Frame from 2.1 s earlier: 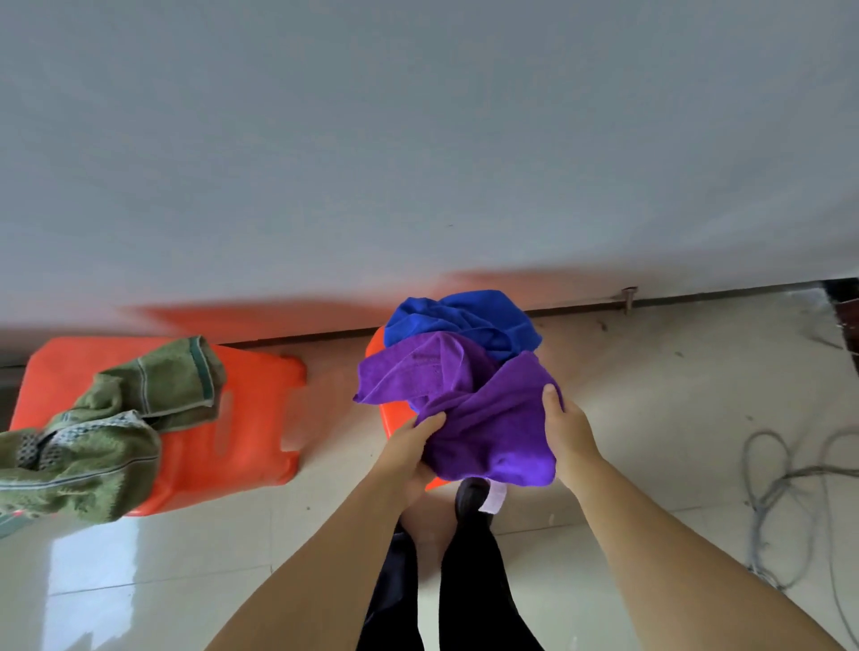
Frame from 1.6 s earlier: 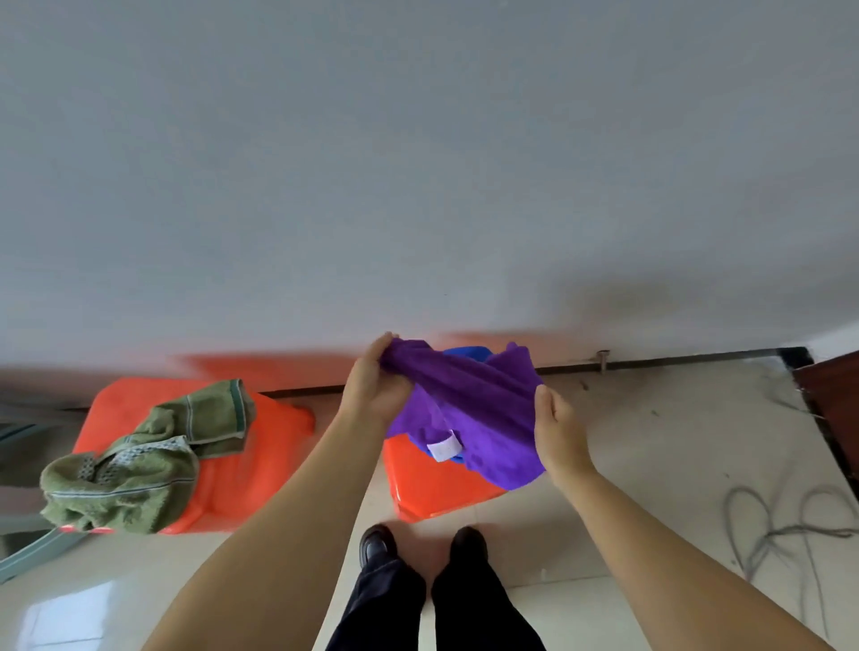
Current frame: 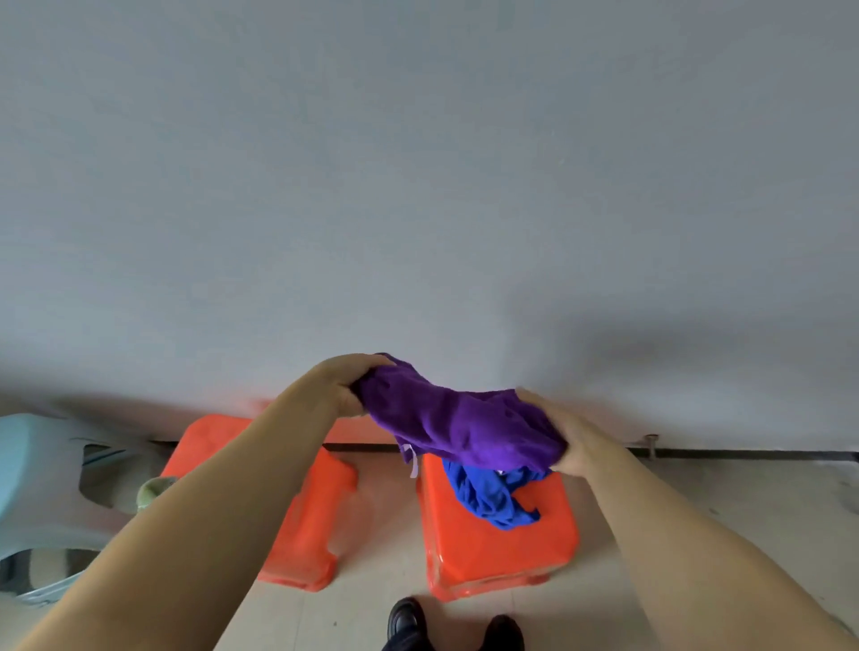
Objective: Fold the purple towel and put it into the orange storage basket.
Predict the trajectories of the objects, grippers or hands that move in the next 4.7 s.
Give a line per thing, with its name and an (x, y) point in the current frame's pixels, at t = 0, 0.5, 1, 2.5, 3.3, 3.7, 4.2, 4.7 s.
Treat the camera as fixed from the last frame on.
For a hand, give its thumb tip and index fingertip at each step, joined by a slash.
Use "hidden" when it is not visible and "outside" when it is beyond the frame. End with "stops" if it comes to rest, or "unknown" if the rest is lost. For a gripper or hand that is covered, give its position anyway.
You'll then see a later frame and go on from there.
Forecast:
purple towel: (456, 420) (442, 400) (475, 366) (494, 395) (520, 322) (519, 337) (526, 392) (502, 481)
left hand: (399, 372)/(401, 373) (420, 295)/(437, 308) (357, 301)/(364, 303) (355, 311)/(358, 304) (376, 281)/(372, 281) (405, 285)/(406, 275) (393, 384)/(397, 376) (401, 497)/(407, 488)
right hand: (506, 398)/(498, 408) (486, 440)/(485, 441) (597, 351)/(599, 356) (629, 374)/(632, 376) (685, 269)/(692, 268) (659, 274)/(665, 272) (671, 380)/(672, 377) (626, 503)/(624, 499)

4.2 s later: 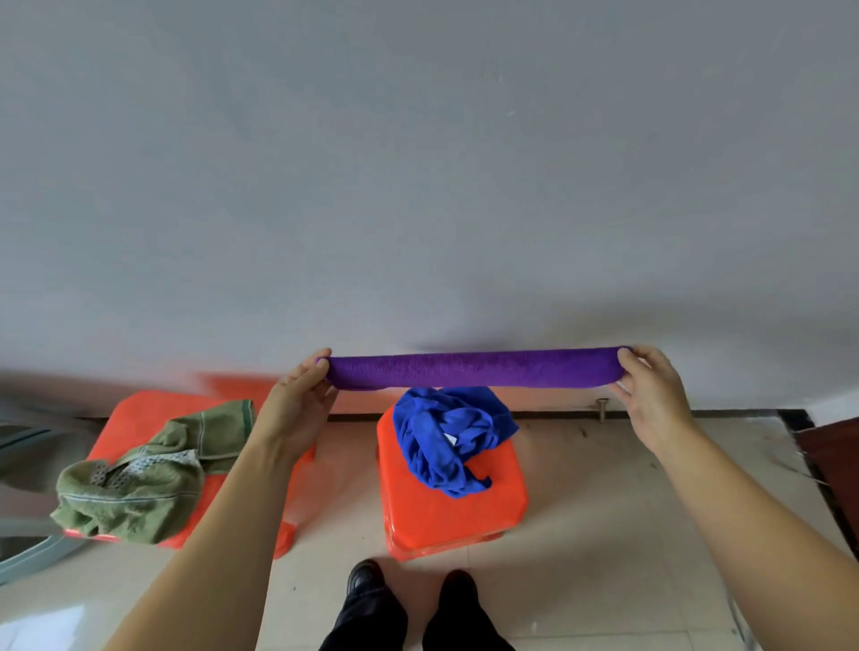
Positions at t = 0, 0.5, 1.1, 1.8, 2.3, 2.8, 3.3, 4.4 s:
purple towel: (472, 369) (452, 456) (449, 450) (450, 442) (448, 431) (408, 426) (412, 406) outside
left hand: (329, 362)/(332, 355) (348, 475)/(353, 467) (373, 415)/(376, 416) (381, 458)/(383, 456) (387, 455)/(394, 439) (376, 437)/(394, 434) (405, 393)/(413, 402) (727, 648)/(724, 644)
right hand: (619, 355)/(621, 352) (573, 472)/(570, 469) (525, 420)/(517, 422) (511, 460)/(507, 462) (505, 420)/(504, 413) (407, 463)/(376, 442) (469, 419)/(461, 417) outside

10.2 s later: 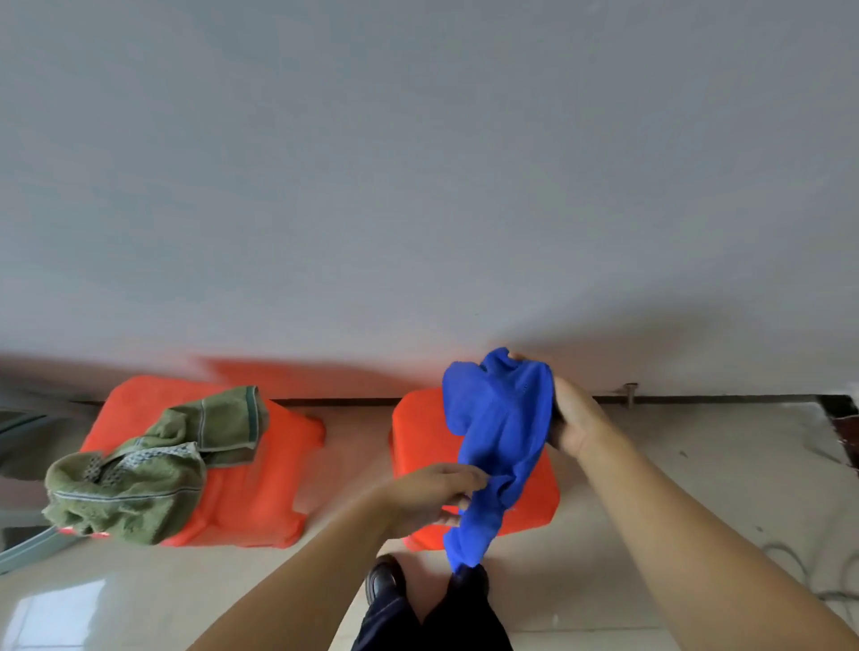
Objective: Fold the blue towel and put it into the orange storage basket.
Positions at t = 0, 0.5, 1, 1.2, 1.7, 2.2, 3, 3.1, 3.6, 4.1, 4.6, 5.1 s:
blue towel: (497, 436) (529, 371) (562, 412) (585, 384) (527, 408) (518, 402) (512, 365) (516, 353) (500, 300) (521, 310) (524, 291) (499, 339)
left hand: (486, 485)/(496, 489) (435, 384)/(449, 405) (472, 324)/(487, 335) (489, 331)/(507, 320) (415, 281)/(424, 285) (383, 293)/(385, 299) (348, 256)/(354, 255) (343, 237)/(347, 236) (317, 186)/(323, 177) (313, 162)/(326, 173) (297, 158)/(306, 176) (353, 246)/(355, 252)
right hand: (500, 370)/(506, 371) (620, 249)/(635, 304) (715, 304)/(696, 275) (759, 378)/(748, 368) (648, 382)/(641, 399) (687, 387)/(696, 401) (724, 292)/(717, 292) (710, 279)/(703, 288) (746, 244)/(747, 236) (808, 195)/(815, 189) (809, 208)/(825, 209) (686, 275)/(686, 278)

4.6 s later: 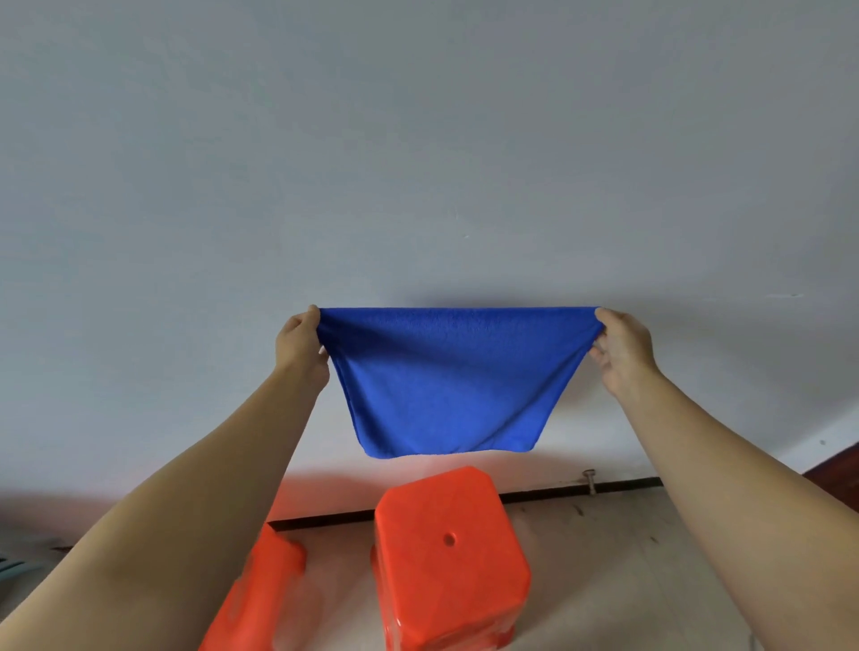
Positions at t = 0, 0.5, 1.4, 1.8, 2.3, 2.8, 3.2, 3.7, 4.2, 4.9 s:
blue towel: (454, 376) (450, 418) (454, 541) (452, 549) (452, 557) (432, 541) (413, 546) (419, 544) (452, 485) outside
left hand: (317, 311)/(323, 320) (345, 361)/(347, 364) (352, 557)/(354, 557) (365, 512)/(368, 517) (382, 546)/(379, 550) (376, 536)/(387, 535) (365, 525)/(383, 538) (402, 523)/(406, 514) (425, 457)/(431, 448) (699, 626)/(718, 620)
right hand: (593, 319)/(595, 319) (562, 362)/(560, 363) (572, 551)/(568, 551) (536, 511)/(536, 513) (517, 535)/(520, 552) (463, 506)/(463, 504) (376, 545)/(380, 529) (450, 531)/(452, 543) (478, 471)/(472, 472) outside

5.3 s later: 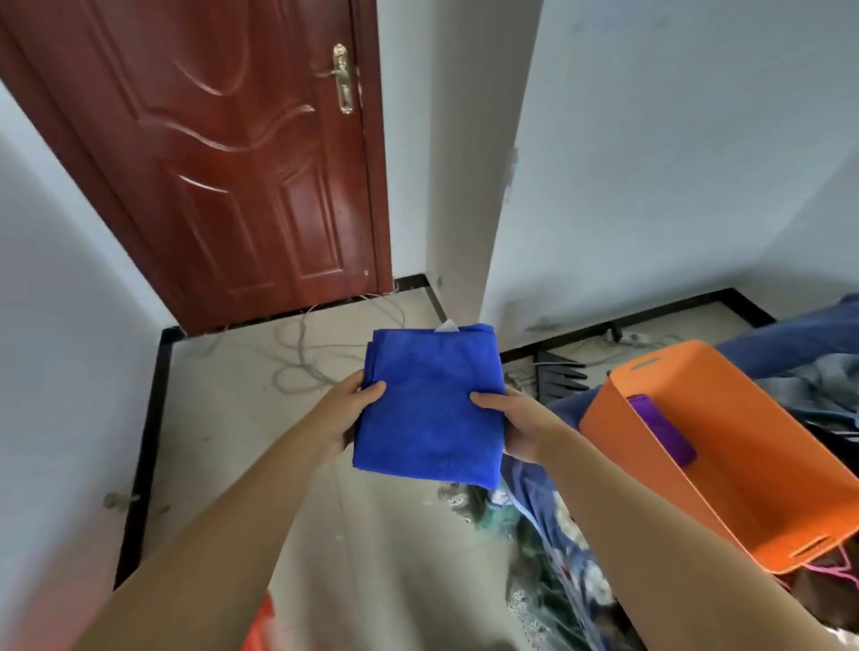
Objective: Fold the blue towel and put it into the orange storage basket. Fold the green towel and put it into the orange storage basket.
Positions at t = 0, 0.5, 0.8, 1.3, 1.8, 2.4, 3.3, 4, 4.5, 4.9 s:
blue towel: (429, 404) (735, 394) (751, 451) (683, 520) (697, 499) (743, 469) hidden hidden hidden hidden
left hand: (387, 380)/(396, 370) (685, 358)/(689, 355) (725, 417)/(724, 419) (668, 471)/(663, 469) (675, 456)/(665, 446) (677, 333)/(667, 337) outside unknown
right hand: (465, 399)/(456, 386) (752, 413)/(741, 403) (778, 473)/(779, 464) (715, 538)/(728, 559) (745, 521)/(757, 523) (708, 369)/(705, 368) (71, 452)/(84, 448) unknown

